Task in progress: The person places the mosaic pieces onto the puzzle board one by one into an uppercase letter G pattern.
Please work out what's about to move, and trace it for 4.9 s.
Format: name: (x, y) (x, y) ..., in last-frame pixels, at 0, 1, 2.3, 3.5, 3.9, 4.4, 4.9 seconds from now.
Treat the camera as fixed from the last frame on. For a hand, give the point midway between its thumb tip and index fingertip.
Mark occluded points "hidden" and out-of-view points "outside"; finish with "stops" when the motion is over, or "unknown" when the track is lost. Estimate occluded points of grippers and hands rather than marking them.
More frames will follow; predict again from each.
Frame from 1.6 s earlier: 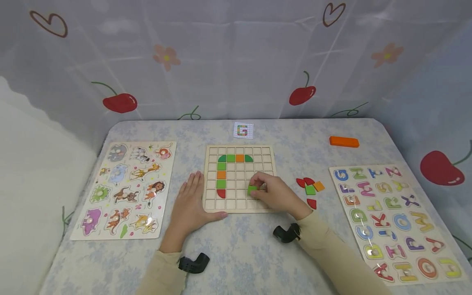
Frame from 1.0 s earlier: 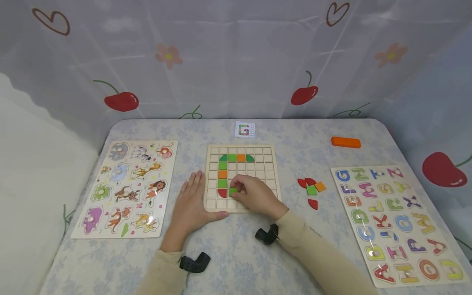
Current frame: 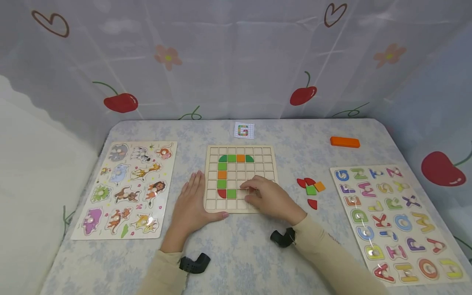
orange square mosaic tile: (319, 187) (319, 186) (253, 188) (242, 194) stops
right hand: (245, 194) (321, 188) (254, 188) (252, 195) (289, 183) (301, 184) (300, 184)

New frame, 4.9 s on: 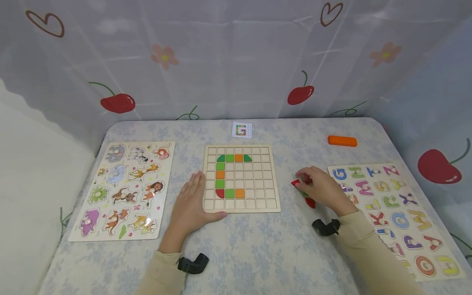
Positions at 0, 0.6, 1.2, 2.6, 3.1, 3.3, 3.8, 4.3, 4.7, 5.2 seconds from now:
red quarter-circle mosaic tile: (296, 183) (294, 182) (282, 183) (248, 193) stops
green square mosaic tile: (306, 194) (306, 194) (306, 194) (306, 194) (306, 194) (306, 193) (307, 190) (294, 186) (262, 183) (250, 184)
right hand: (298, 183) (294, 184) (282, 185) (251, 197) (265, 194) (284, 190) (309, 192) (296, 186) (265, 184) (251, 184)

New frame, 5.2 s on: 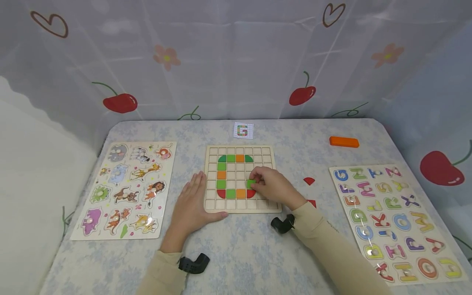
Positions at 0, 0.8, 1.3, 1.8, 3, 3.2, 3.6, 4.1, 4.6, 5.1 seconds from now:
red quarter-circle mosaic tile: (309, 180) (309, 180) (309, 180) (311, 179) (257, 174) (251, 173) stops
right hand: (252, 184) (258, 185) (301, 179) (308, 183) (259, 174) (252, 174) (249, 175) (260, 177) (304, 194) (310, 203)

